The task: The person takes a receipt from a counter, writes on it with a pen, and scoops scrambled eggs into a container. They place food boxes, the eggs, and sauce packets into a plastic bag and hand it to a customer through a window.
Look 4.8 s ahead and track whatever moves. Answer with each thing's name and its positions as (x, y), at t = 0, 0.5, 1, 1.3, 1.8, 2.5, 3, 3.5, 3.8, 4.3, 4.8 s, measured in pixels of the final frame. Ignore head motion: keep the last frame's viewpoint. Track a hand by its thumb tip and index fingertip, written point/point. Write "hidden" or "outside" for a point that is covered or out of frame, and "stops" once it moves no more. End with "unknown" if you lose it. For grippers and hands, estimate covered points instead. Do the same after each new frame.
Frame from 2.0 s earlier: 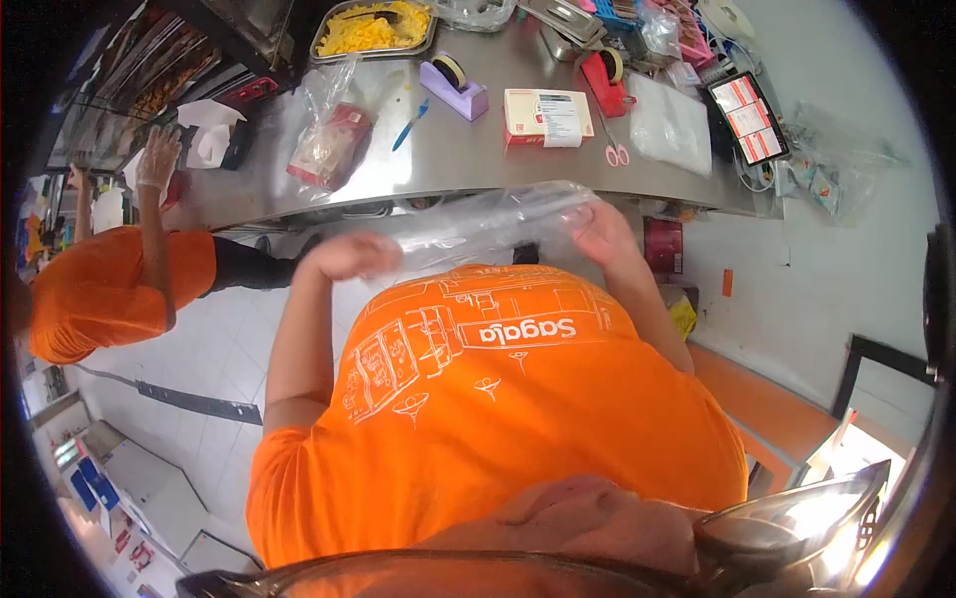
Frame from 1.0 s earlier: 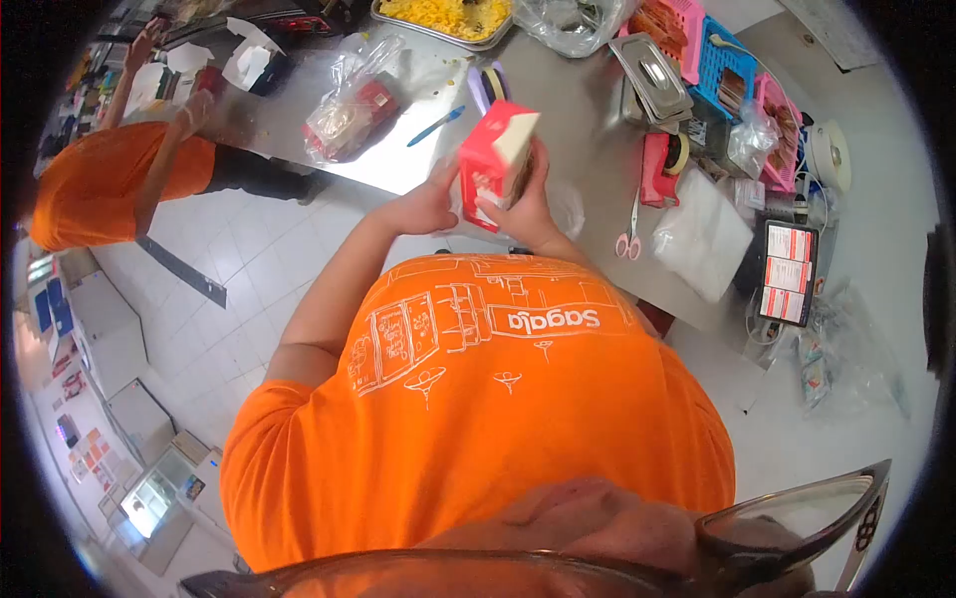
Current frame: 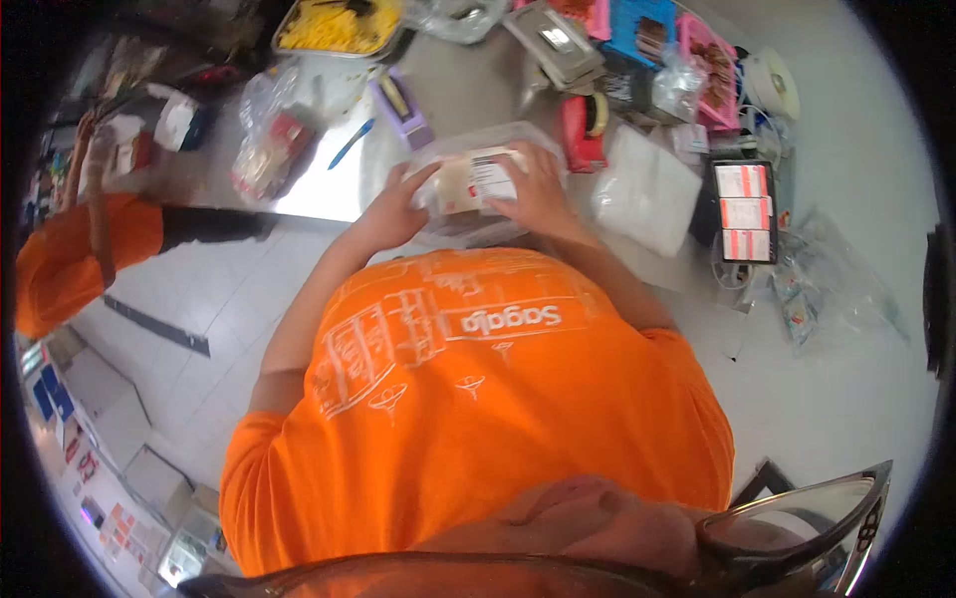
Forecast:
clear plastic carrier bag: (481, 182) (511, 185) (511, 185) (511, 185) (511, 185) (511, 185) (489, 196) (535, 200) (519, 196) (500, 193) (594, 259)
red and cream food box with receipt: (478, 181) (487, 183) (487, 183) (487, 183) (487, 183) (487, 183) (487, 183) (487, 183) (487, 183) (481, 202) (529, 244)
thin clear plastic glove: (677, 87) (678, 83) (695, 92) (609, 132) (569, 184) (482, 163) (466, 172) hidden hidden hidden hidden
left hand: (419, 214)/(433, 161) (403, 176)/(411, 123) (419, 160)/(425, 133) (530, 150)/(531, 119) (577, 155)/(571, 156) (445, 147)/(455, 129) (436, 160)/(454, 149) (448, 214)/(439, 154) (431, 196)/(416, 140) (495, 190)/(505, 123) (560, 213)/(595, 220)
right hand: (504, 200)/(508, 148) (687, 99)/(699, 98) (718, 97)/(716, 95) (665, 122)/(649, 109) (605, 174)/(594, 160) (702, 148)/(684, 138) (503, 209)/(502, 200) (645, 98)/(672, 98) (604, 148)/(619, 132) (511, 166)/(502, 136) (717, 159)/(759, 128)

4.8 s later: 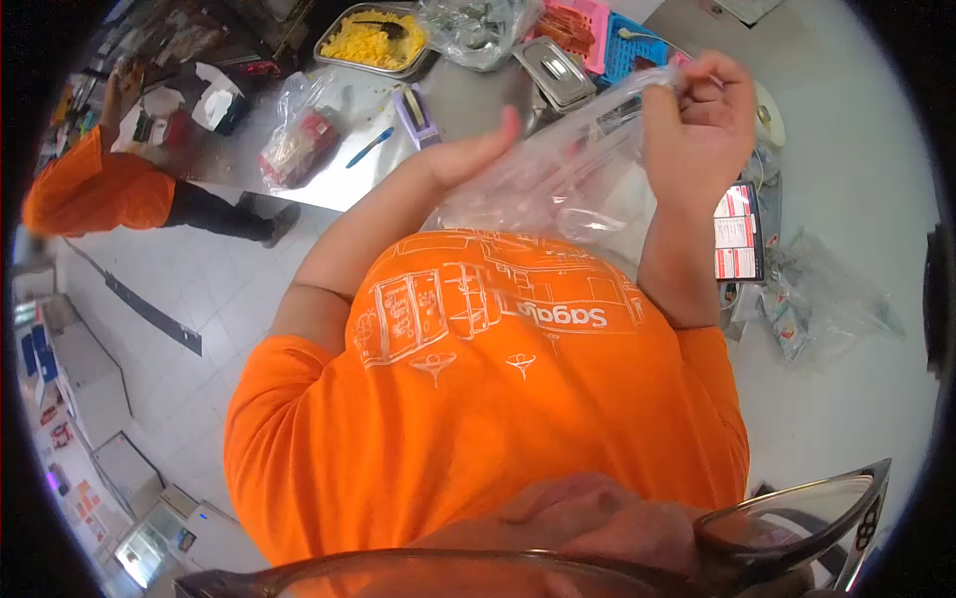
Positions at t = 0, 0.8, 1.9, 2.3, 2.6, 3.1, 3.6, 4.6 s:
clear plastic carrier bag: (560, 172) (553, 87) (481, 190) (484, 201) (490, 167) (492, 168) (485, 170) (528, 155)
red and cream food box with receipt: (515, 202) (589, 120) (478, 169) (484, 173) (484, 173) (484, 173) (484, 173) (527, 161)
left hand: (539, 165)/(572, 181) (526, 79)/(523, 83) (484, 197)/(490, 188) (480, 199)/(489, 184) (484, 186)/(475, 181) (484, 185)/(483, 186) (484, 185)/(479, 187) (307, 146)/(295, 112)
right hand: (643, 88)/(664, 57) (553, 167)/(567, 109) (588, 114)/(588, 111) (493, 189)/(490, 182) (496, 193)/(498, 187) (496, 184)/(497, 179) (491, 186)/(491, 183) (529, 215)/(529, 219)

